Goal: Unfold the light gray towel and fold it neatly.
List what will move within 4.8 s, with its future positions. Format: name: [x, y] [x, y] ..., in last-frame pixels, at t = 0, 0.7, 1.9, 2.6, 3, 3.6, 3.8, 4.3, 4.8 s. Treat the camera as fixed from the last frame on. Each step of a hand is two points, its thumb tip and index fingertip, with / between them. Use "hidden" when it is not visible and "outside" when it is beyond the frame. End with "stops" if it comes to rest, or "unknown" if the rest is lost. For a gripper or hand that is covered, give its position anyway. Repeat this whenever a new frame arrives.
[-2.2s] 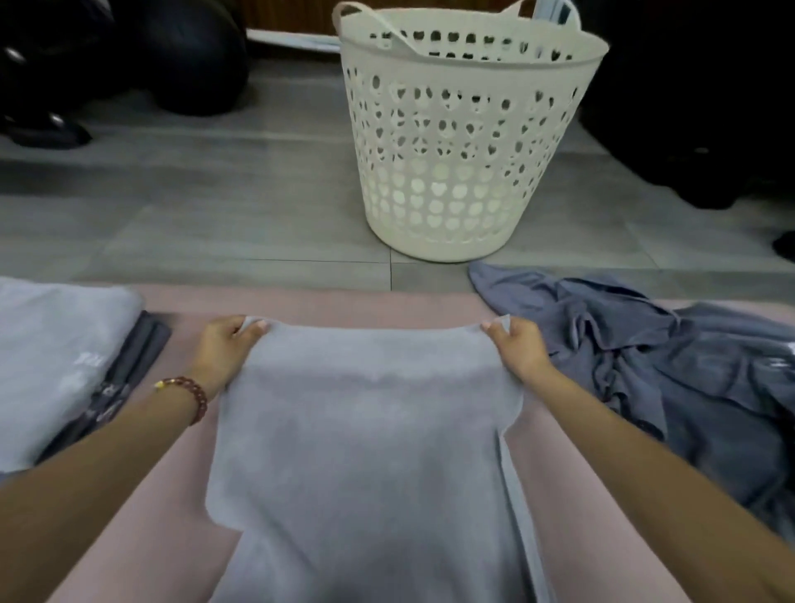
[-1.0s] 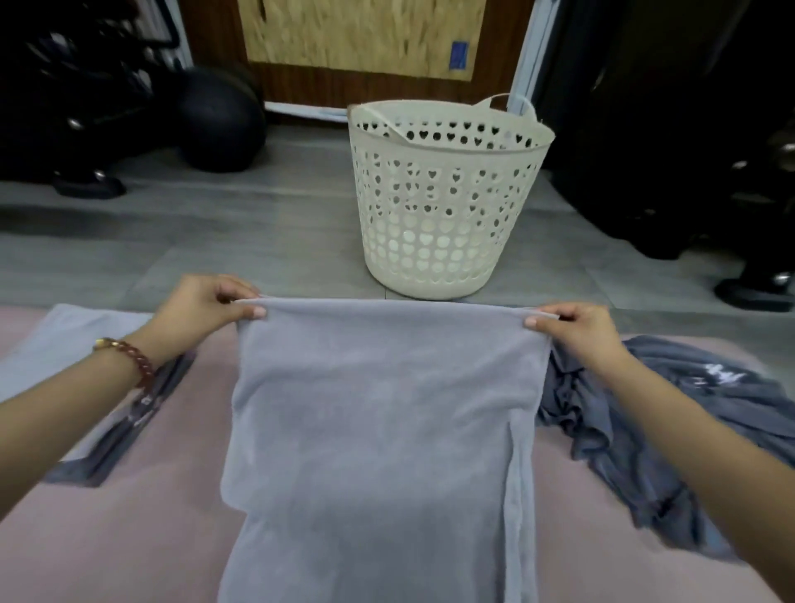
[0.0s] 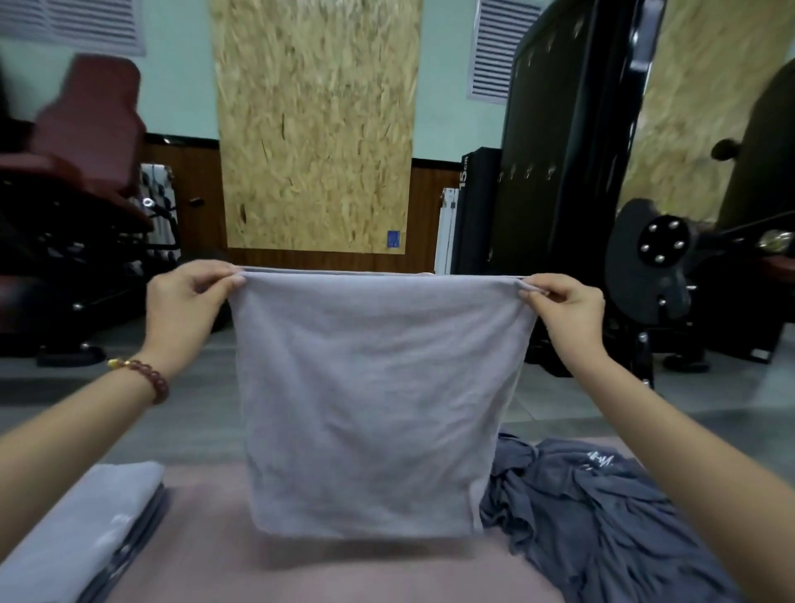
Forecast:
light gray towel: [376, 400] [396, 406] outside [346, 595] outside outside [352, 602] [348, 596] [349, 585]
left hand: [236, 274]/[236, 267] [254, 276]/[253, 274] [248, 456]/[248, 455] [303, 484]/[311, 476] [278, 490]/[271, 474] outside outside outside outside
right hand: [526, 288]/[523, 277] [552, 294]/[541, 283] [447, 437]/[435, 434] [372, 475]/[372, 460] [391, 482]/[400, 461] outside/[484, 590] outside outside outside

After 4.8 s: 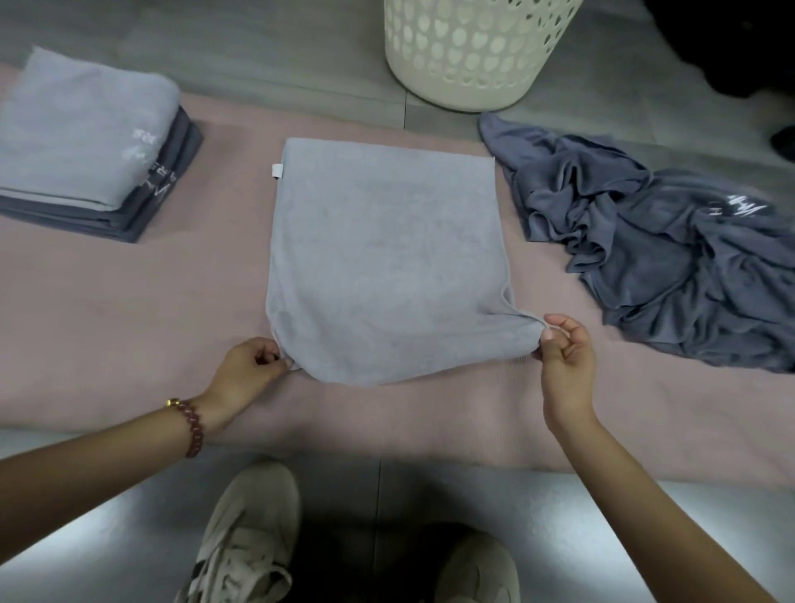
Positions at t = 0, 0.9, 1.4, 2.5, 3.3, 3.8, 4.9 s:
left hand: [290, 360]/[282, 365] [249, 350]/[251, 338] [241, 351]/[248, 342] [239, 352]/[219, 377] [302, 346]/[294, 303] [325, 273]/[274, 235] [291, 235]/[275, 223]
right hand: [547, 332]/[547, 319] [531, 361]/[529, 347] [549, 322]/[542, 319] [519, 369]/[540, 381] [459, 357]/[465, 318] [421, 330]/[428, 298] [407, 315]/[413, 290]

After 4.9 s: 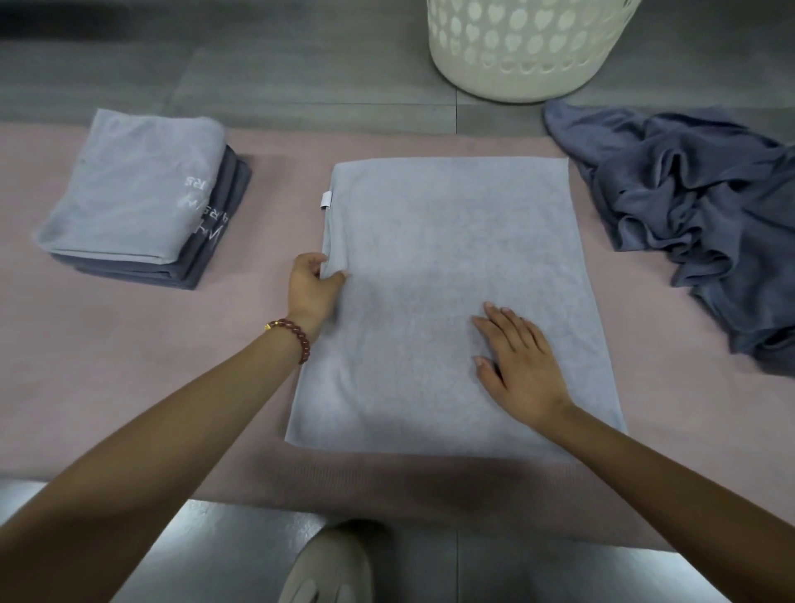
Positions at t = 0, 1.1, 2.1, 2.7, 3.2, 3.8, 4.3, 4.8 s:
light gray towel: [453, 298] [449, 299] [446, 268] [449, 265] [453, 295] stops
left hand: [345, 270]/[327, 258] [394, 306]/[394, 272] [372, 165]/[360, 151] [351, 162]/[342, 137] [365, 177]/[346, 155] [332, 367]/[320, 327] [308, 388]/[296, 372] [323, 455]/[313, 389]
right hand: [478, 355]/[482, 321] [467, 338]/[470, 303] [533, 169]/[549, 163] [553, 162]/[557, 137] [520, 189]/[551, 161] [571, 402]/[590, 362] [610, 417]/[613, 372] [586, 465]/[588, 398]

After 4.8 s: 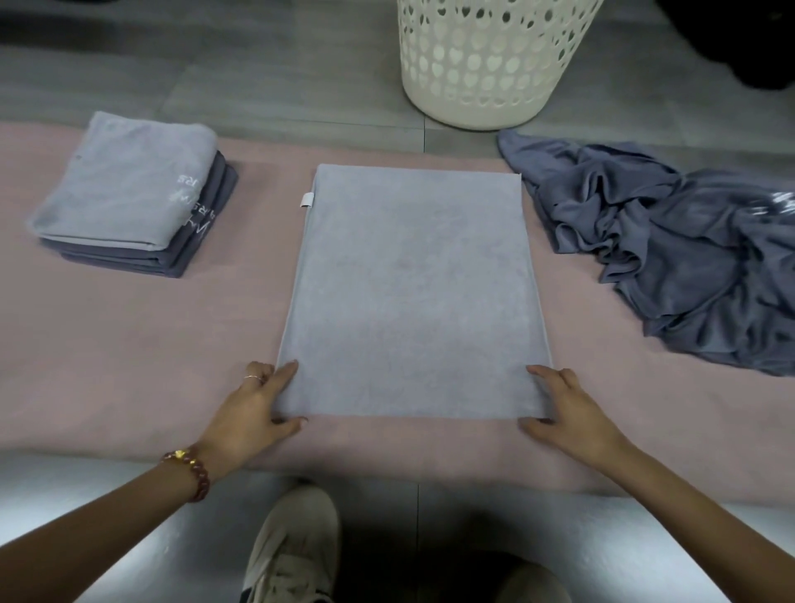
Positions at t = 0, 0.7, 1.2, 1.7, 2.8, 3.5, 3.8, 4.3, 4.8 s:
light gray towel: [417, 288] [416, 283] [416, 284] [416, 367] [421, 308] stops
left hand: [299, 422]/[291, 364] [275, 388]/[285, 381] [273, 390]/[289, 382] [253, 420]/[256, 409] [311, 227]/[308, 242] [308, 271]/[295, 266] [301, 313]/[288, 302] [298, 314]/[287, 295] [333, 338]/[332, 300]
right hand: [527, 424]/[529, 370] [554, 397]/[547, 388] [564, 403]/[542, 390] [618, 488]/[605, 501] [534, 246]/[534, 251] [557, 298]/[571, 282] [553, 336]/[566, 317] [539, 349]/[538, 325] [517, 347]/[556, 322]

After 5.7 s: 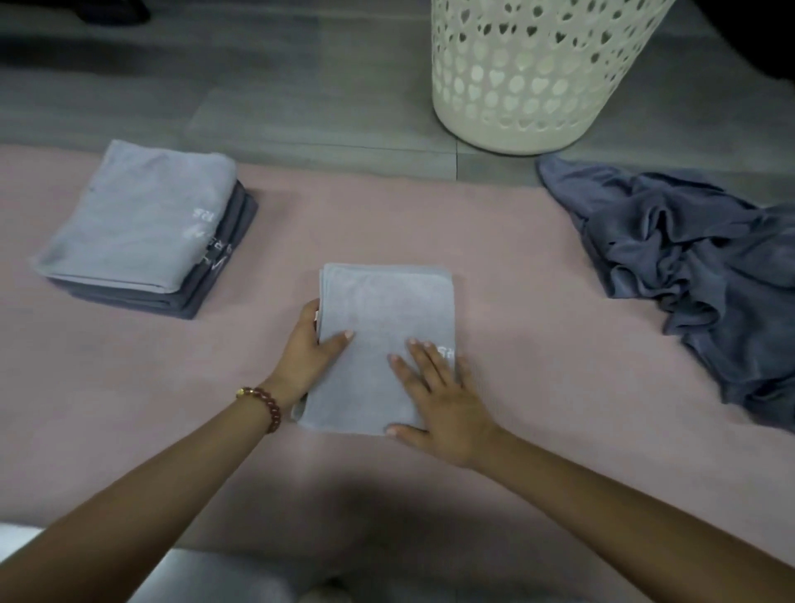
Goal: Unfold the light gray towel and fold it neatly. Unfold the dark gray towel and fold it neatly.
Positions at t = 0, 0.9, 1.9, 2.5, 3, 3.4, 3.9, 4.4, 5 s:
light gray towel: [383, 346] [387, 350] [390, 348] [295, 232] [283, 253] stops
dark gray towel: [640, 236] [640, 236] [640, 236] [640, 236] [640, 236] [640, 236] [612, 219] [546, 313] [506, 303]
left hand: [349, 329]/[336, 305] [321, 367]/[308, 340] [345, 388]/[325, 368] [240, 259]/[238, 212] [271, 294]/[268, 264] [461, 266]/[485, 255] [584, 336]/[570, 263] [568, 324]/[549, 327] [574, 260]/[541, 228]
right hand: [381, 426]/[393, 360] [417, 275]/[423, 264] [422, 371]/[412, 327] [332, 255]/[335, 211] [355, 339]/[334, 319] [707, 278]/[759, 238] [606, 280]/[605, 283] [739, 268]/[755, 272] [536, 342]/[537, 317]

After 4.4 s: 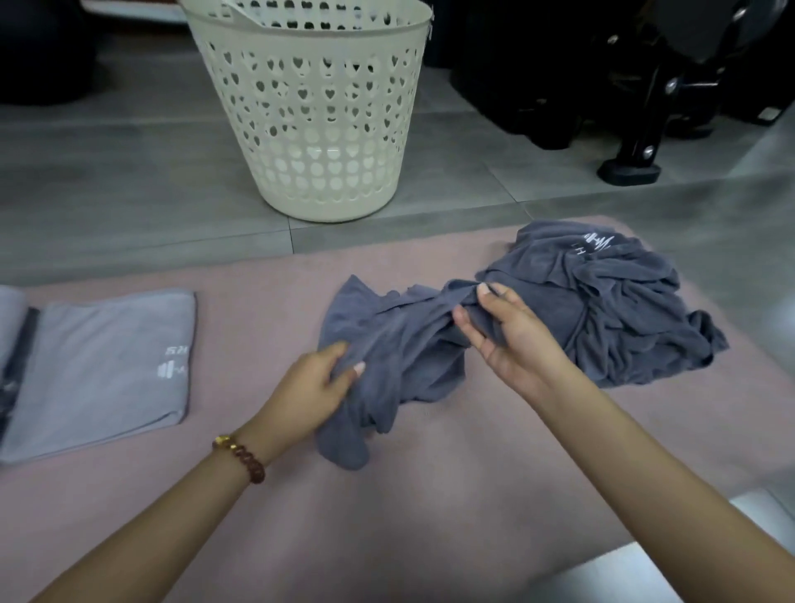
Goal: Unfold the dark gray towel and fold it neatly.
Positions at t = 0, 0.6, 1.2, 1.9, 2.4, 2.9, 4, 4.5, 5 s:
dark gray towel: [395, 351] [358, 352] [373, 274] [384, 346] [364, 322] [369, 369] [405, 373] [410, 359] [406, 370]
left hand: [371, 366]/[363, 371] [329, 320]/[321, 294] [179, 203]/[188, 174] [339, 404]/[345, 380] [252, 298]/[237, 282] [274, 363]/[283, 334] [294, 507]/[304, 461] [315, 467]/[304, 472] [314, 437]/[307, 451]
right hand: [471, 287]/[477, 289] [350, 389]/[352, 365] [537, 217]/[529, 220] [393, 401]/[386, 335] [523, 309]/[503, 287] [396, 402]/[400, 362] [458, 443]/[449, 429] [392, 445]/[378, 420] [505, 446]/[492, 413]

